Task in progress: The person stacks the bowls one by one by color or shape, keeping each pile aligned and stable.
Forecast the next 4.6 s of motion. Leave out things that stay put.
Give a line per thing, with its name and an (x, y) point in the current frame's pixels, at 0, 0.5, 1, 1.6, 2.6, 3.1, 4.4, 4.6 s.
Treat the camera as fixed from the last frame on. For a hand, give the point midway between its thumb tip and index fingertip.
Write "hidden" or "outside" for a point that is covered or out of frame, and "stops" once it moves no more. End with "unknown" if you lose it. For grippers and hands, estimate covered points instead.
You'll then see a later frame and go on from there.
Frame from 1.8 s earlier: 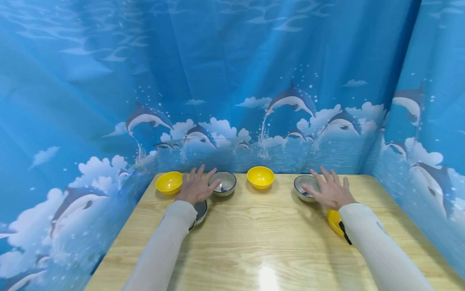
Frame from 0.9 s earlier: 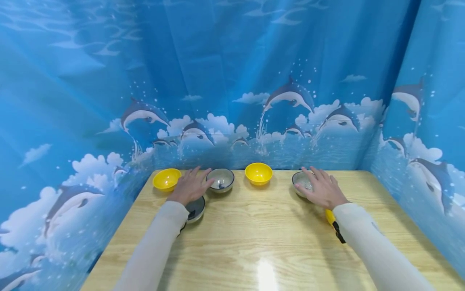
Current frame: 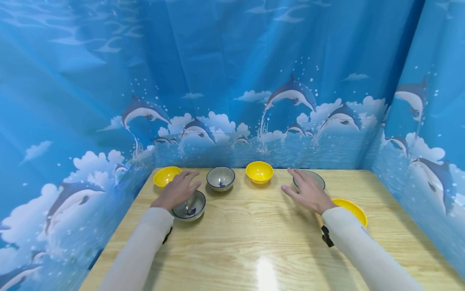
grey ceramic bowl with blue rim: (189, 206) (189, 206) (189, 206) (189, 206) (192, 207) (199, 212) (220, 220) (225, 220)
left hand: (199, 178) (190, 183) (184, 188) (180, 193) (181, 196) (190, 199) (211, 205) (216, 206)
right hand: (285, 177) (273, 179) (259, 186) (246, 194) (230, 203) (224, 208) (233, 213) (237, 213)

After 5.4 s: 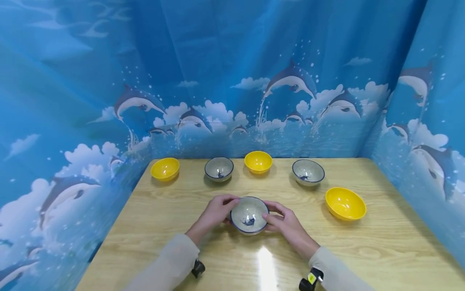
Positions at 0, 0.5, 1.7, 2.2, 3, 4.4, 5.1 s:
grey ceramic bowl with blue rim: (249, 216) (266, 218) (292, 224) stops
left hand: (239, 200) (255, 202) (279, 208) (280, 209) (244, 195) (206, 169) (206, 167)
right hand: (261, 208) (278, 209) (303, 214) stops

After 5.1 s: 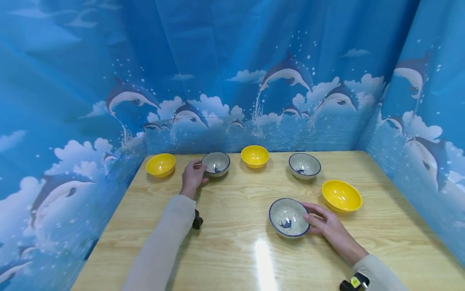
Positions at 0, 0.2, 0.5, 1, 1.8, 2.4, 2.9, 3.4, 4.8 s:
grey ceramic bowl with blue rim: (216, 164) (216, 164) (215, 164) (217, 165) (227, 171) (238, 178) (248, 182) (258, 185) (285, 203)
left hand: (202, 162) (203, 163) (202, 163) (203, 164) (213, 168) (225, 172) (235, 174) (245, 175) (272, 190)

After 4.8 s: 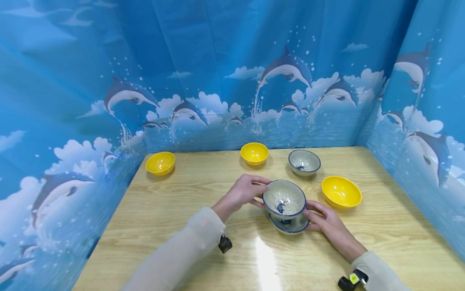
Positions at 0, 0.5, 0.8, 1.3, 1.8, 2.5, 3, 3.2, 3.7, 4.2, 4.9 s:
grey ceramic bowl with blue rim: (284, 200) (287, 204) (290, 208) stops
left hand: (271, 187) (274, 191) (277, 193) stops
right hand: (303, 206) (304, 206) (306, 204) (307, 204) (306, 204) (307, 203) (307, 199) (309, 195) (314, 180) (314, 167) (314, 151)

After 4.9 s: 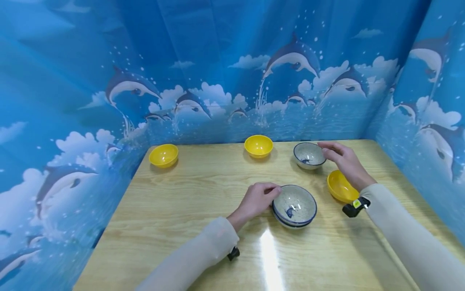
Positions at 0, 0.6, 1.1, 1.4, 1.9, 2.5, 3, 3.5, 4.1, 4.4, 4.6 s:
grey ceramic bowl with blue rim: (310, 156) (310, 156) (310, 156) (310, 156) (309, 156) (309, 156) (309, 155) (311, 156) (313, 161) (314, 164) (314, 167)
right hand: (320, 145) (327, 142) (324, 145) (322, 148) (322, 150) (322, 151) (322, 148) (323, 148) (325, 153) (326, 154) (326, 157)

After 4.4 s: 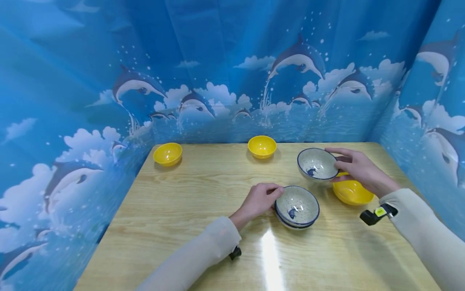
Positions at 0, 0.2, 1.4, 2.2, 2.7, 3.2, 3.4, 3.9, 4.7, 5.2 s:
grey ceramic bowl with blue rim: (318, 165) (318, 168) (311, 186) (304, 198) (302, 200) stops
left hand: (285, 190) (285, 190) (285, 190) (283, 189) (282, 189) (281, 189) (281, 189) (281, 189) (274, 184) (242, 168)
right hand: (330, 156) (330, 159) (321, 176) (313, 185) (311, 187) (309, 191) (309, 191) (309, 188) (314, 190) (315, 193)

